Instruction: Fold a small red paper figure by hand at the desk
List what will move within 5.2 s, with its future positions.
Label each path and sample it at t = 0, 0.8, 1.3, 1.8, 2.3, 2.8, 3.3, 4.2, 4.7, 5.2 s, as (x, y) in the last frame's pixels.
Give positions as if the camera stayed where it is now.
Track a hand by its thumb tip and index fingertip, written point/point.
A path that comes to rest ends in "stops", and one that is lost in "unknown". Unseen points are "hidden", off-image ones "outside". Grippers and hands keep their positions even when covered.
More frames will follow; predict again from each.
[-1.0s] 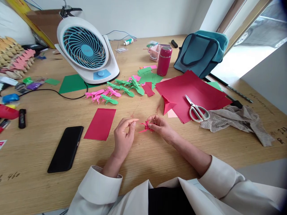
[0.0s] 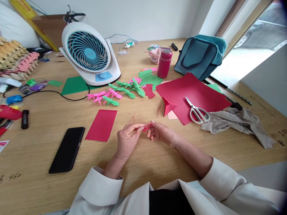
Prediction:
right hand: (150, 120)/(146, 130) (145, 128)/(148, 129) (145, 129)/(148, 130) (146, 130)/(147, 131) (146, 130)/(148, 127) (146, 131)/(149, 122) (146, 132)/(147, 120) (145, 129)/(146, 128) stops

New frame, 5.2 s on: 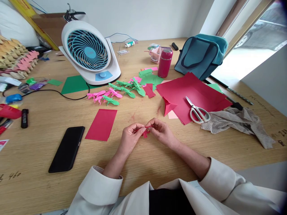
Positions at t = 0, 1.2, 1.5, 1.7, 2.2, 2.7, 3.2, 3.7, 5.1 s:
right hand: (146, 127)/(147, 128) (148, 129)/(150, 132) (148, 131)/(151, 133) (148, 131)/(151, 133) (149, 131)/(151, 133) (149, 133)/(151, 134) (149, 133)/(152, 134) (150, 133)/(152, 135) (148, 131)/(149, 132)

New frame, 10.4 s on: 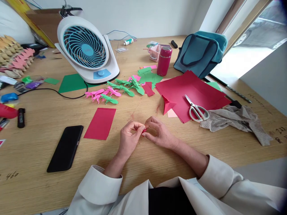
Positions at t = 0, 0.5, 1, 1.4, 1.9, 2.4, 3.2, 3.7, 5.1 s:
small red folded paper figure: (144, 130) (143, 129) (146, 134) (148, 138) (144, 129) (145, 131) (143, 133) (143, 133) (146, 131)
left hand: (144, 126)/(144, 129) (136, 121)/(141, 119) (138, 125)/(142, 124) (147, 135)/(147, 135) (142, 128)/(140, 129) (144, 127)/(145, 129) (145, 126)/(145, 128) (145, 126)/(144, 130) (145, 130)/(144, 132)
right hand: (143, 135)/(145, 132) (143, 130)/(146, 131) (148, 135)/(146, 137) (149, 136)/(145, 139) (148, 126)/(145, 125) (144, 130)/(146, 127) (146, 129)/(145, 128) (148, 129)/(145, 128) (147, 127)/(149, 131)

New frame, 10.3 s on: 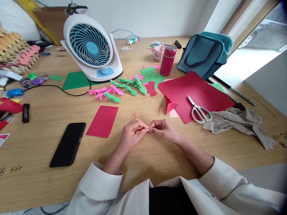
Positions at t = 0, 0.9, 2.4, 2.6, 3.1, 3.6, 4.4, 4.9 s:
left hand: (148, 128)/(148, 130) (149, 129)/(147, 132) (145, 128)/(145, 132) (145, 128)/(145, 132) (145, 125)/(145, 128) (143, 123)/(147, 121) (146, 128)/(146, 122) (142, 126)/(143, 123)
right hand: (147, 130)/(150, 133) (149, 129)/(152, 132) (150, 128)/(149, 130) (151, 127)/(149, 130) (145, 132)/(145, 130) (149, 128)/(148, 129) (151, 129)/(145, 130) (156, 121)/(149, 116)

